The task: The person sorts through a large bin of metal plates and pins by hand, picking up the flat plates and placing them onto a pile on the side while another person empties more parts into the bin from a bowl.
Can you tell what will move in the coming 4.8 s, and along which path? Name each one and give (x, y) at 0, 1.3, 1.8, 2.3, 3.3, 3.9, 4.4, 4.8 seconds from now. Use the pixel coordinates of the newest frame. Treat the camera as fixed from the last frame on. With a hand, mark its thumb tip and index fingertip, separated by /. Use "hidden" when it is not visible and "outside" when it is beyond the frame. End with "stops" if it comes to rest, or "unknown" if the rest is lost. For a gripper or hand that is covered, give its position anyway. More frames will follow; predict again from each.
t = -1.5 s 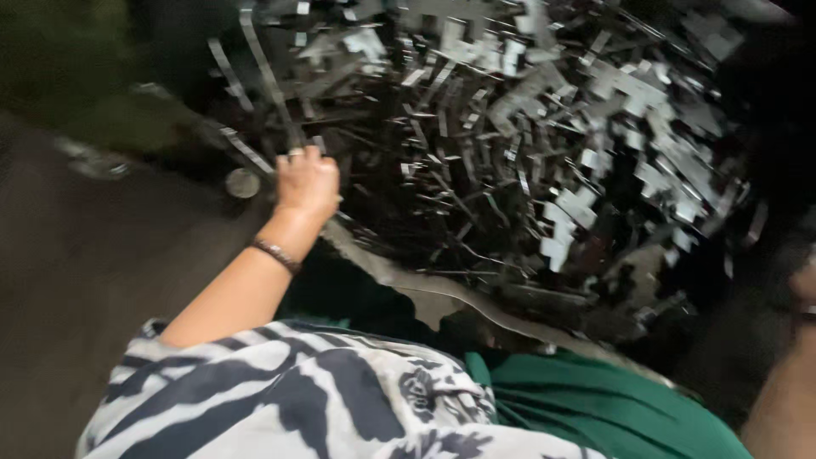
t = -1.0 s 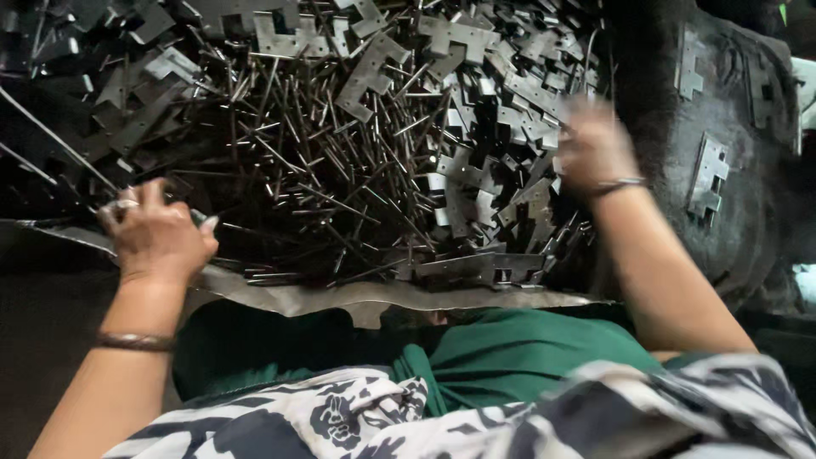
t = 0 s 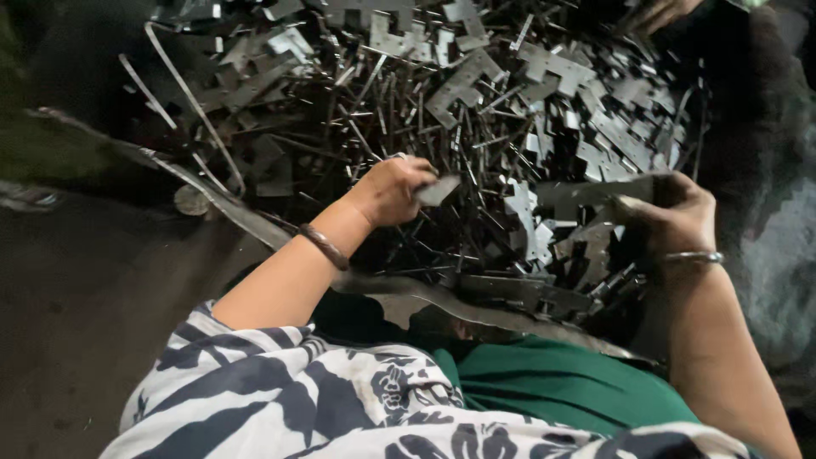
notched metal hinge plate: (433, 191) outside (776, 255) (776, 255) hidden hidden hidden hidden
notched metal hinge plate: (593, 198) outside (775, 258) (775, 258) hidden hidden hidden hidden
notched metal hinge plate: hidden hidden (450, 101) (454, 220) hidden (804, 259) stops
notched metal hinge plate: hidden hidden (539, 203) (576, 218) hidden (789, 257) stops
notched metal hinge plate: hidden hidden hidden hidden hidden hidden (415, 149) (448, 246)
notched metal hinge plate: hidden hidden hidden hidden hidden hidden (542, 221) (586, 197)
left hand: (414, 191)/(428, 183) (294, 170)/(283, 139) (357, 148)/(357, 106) (442, 217)/(450, 208) (309, 215)/(299, 182) (347, 162)/(346, 148) (409, 169)/(416, 159) (437, 233)/(452, 223)
right hand: (618, 204)/(629, 180) (781, 246)/outside (513, 240)/(529, 196) (588, 204)/(586, 197) (715, 247)/(725, 223) (526, 241)/(533, 212) (543, 258)/(529, 206) (600, 222)/(600, 181)

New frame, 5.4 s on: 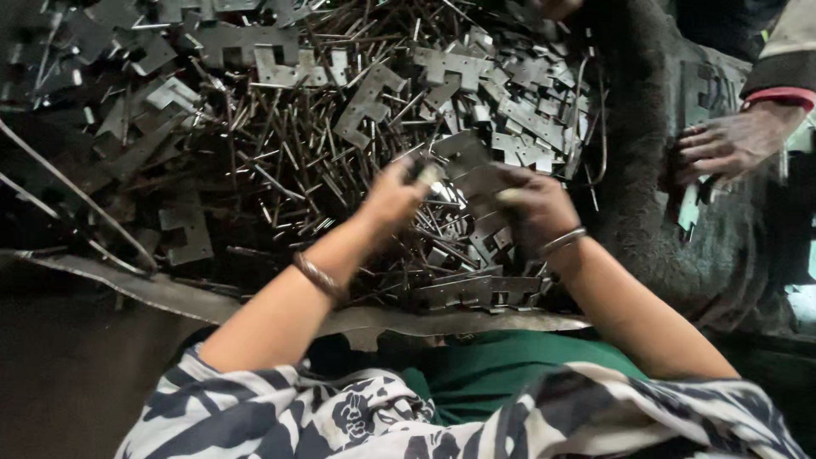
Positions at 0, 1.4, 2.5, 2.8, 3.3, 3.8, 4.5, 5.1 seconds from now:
U-shaped bent metal rod: (61, 198) (61, 198) (61, 198) (61, 198) (61, 198) (52, 181) (129, 127) (328, 212)
notched metal hinge plate: (427, 166) (685, 193) hidden hidden hidden hidden hidden hidden
notched metal hinge plate: (472, 172) (685, 195) hidden hidden hidden hidden hidden hidden
notched metal hinge plate: hidden (401, 239) (287, 235) (383, 234) (481, 183) hidden hidden hidden
notched metal hinge plate: hidden hidden (439, 214) (435, 182) (485, 187) hidden hidden hidden
left hand: (426, 168)/(416, 159) (359, 240)/(383, 244) (288, 218)/(301, 194) (353, 203)/(386, 198) (408, 221)/(389, 182) (174, 185)/(104, 162) (229, 131)/(217, 124) (382, 236)/(380, 217)
right hand: (503, 196)/(488, 165) (528, 139)/(521, 122) (461, 217)/(454, 200) (442, 206)/(437, 185) (524, 217)/(510, 189) (623, 180)/(628, 158) (482, 169)/(467, 143) (386, 161)/(370, 162)

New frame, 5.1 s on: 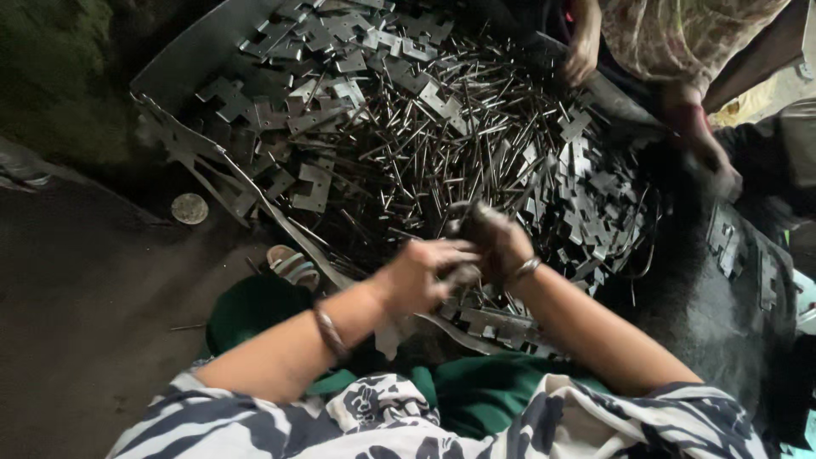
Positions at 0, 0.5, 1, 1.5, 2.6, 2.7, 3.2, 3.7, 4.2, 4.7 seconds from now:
U-shaped bent metal rod: (469, 217) (482, 154) (439, 117) (457, 214) (391, 9) (378, 29) (454, 133) (566, 162) (325, 34) (446, 144)
left hand: (463, 263)/(467, 248) (326, 163)/(299, 131) (332, 161)/(301, 132) (327, 149)/(304, 125) (306, 136)/(299, 95) (308, 133)/(298, 93) (310, 117)/(283, 84) (293, 117)/(298, 80) (279, 122)/(270, 74) (270, 124)/(259, 72)
right hand: (479, 209)/(462, 206) (472, 197)/(490, 155) (473, 171)/(469, 131) (496, 259)/(501, 210) (403, 74)/(413, 55) (401, 89)/(412, 68) (511, 192)/(503, 128) (556, 234)/(573, 195) (357, 94)/(373, 70) (515, 189)/(505, 138)

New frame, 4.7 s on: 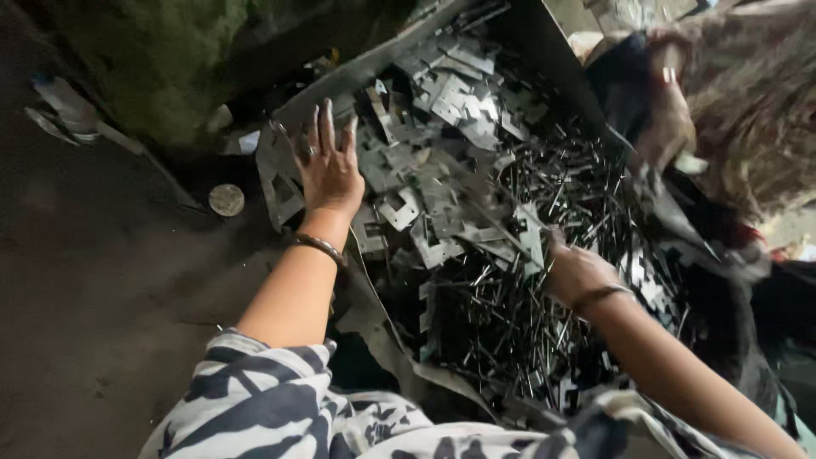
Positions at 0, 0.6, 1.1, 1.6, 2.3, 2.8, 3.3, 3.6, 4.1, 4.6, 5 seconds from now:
U-shaped bent metal rod: (507, 223) (639, 288) (373, 141) (436, 223) (561, 294) (572, 351) (574, 336) (577, 315) (464, 156) (465, 165) (466, 172)
left hand: (345, 161)/(352, 114) (344, 165)/(351, 130) (342, 160)/(355, 132) (342, 158)/(354, 125) (323, 143)/(340, 115) (319, 141)/(333, 122) (391, 218)/(395, 192) (394, 224)/(400, 201) (390, 212)/(406, 173) (407, 230)/(417, 164) (430, 266)/(445, 229)
right hand: (556, 279)/(554, 228) (626, 359)/(640, 323) (396, 184)/(401, 151) (506, 267)/(491, 224) (603, 363)/(600, 303) (603, 425)/(605, 374) (590, 397)/(610, 359) (599, 375)/(615, 351) (466, 200)/(473, 179) (514, 275)/(520, 245) (475, 239)/(488, 204)

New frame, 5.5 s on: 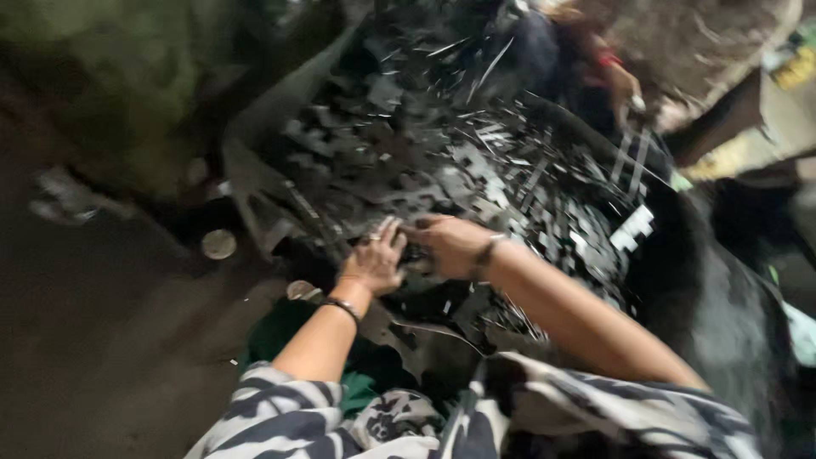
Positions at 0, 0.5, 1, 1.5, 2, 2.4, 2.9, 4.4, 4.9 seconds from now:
notched metal hinge plate: hidden (546, 257) (546, 257) (518, 257) (519, 257) (504, 294) (452, 255) (722, 345) hidden
notched metal hinge plate: hidden hidden hidden (553, 327) (573, 307) (538, 332) (619, 321) (724, 348) hidden
notched metal hinge plate: hidden hidden hidden hidden hidden hidden hidden (447, 299) (489, 236)
notched metal hinge plate: hidden hidden hidden hidden hidden hidden hidden (562, 364) (568, 338)
left hand: (403, 272)/(400, 243) (429, 280)/(439, 246) (453, 300)/(477, 284) (451, 295)/(460, 288) (496, 242)/(505, 244) (479, 300)/(487, 292) (482, 258)/(485, 261) (441, 319)/(459, 288) (455, 211)/(466, 203)
right hand: (423, 271)/(407, 234) (718, 412)/(729, 381) (602, 329)/(603, 307) (554, 361)/(563, 342) (613, 326)/(621, 310) (553, 359)/(548, 328) (624, 305)/(629, 290) (579, 383)/(567, 368) (577, 347)/(582, 324)

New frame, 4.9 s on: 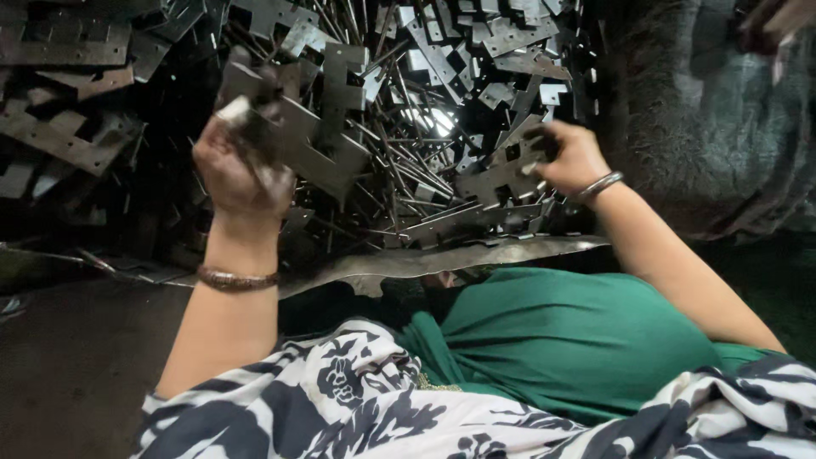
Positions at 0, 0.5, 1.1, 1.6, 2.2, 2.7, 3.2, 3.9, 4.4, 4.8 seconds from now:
notched metal hinge plate: (293, 130) (401, 227) (409, 172) (641, 40) (708, 77) (708, 77) (708, 77) (708, 77) hidden hidden
notched metal hinge plate: (507, 168) (515, 120) (450, 141) (641, 43) (708, 80) (708, 80) (708, 80) (708, 80) hidden hidden
notched metal hinge plate: (342, 89) (342, 89) (342, 89) (342, 89) (364, 107) (344, 104) (413, 171) (365, 125) (355, 155) (570, 37)
notched metal hinge plate: hidden hidden hidden hidden (503, 74) (512, 69) (556, 113) (517, 116) (396, 160) (577, 45)
left hand: (252, 101)/(266, 77) (387, 217)/(393, 215) (410, 155)/(429, 165) (368, 171)/(376, 135) (385, 169)/(373, 144) (375, 128)/(352, 101) (423, 176)/(431, 165) (396, 152)/(397, 129) (368, 120)/(413, 122) (346, 186)/(323, 144)
right hand: (528, 165)/(527, 134) (550, 154)/(537, 120) (476, 171)/(468, 132) (661, 84)/(660, 68) (536, 112)/(516, 73) (532, 117)/(517, 105) (567, 88)/(565, 82) (520, 121)/(514, 98) (422, 209)/(374, 160) (603, 97)/(603, 56)

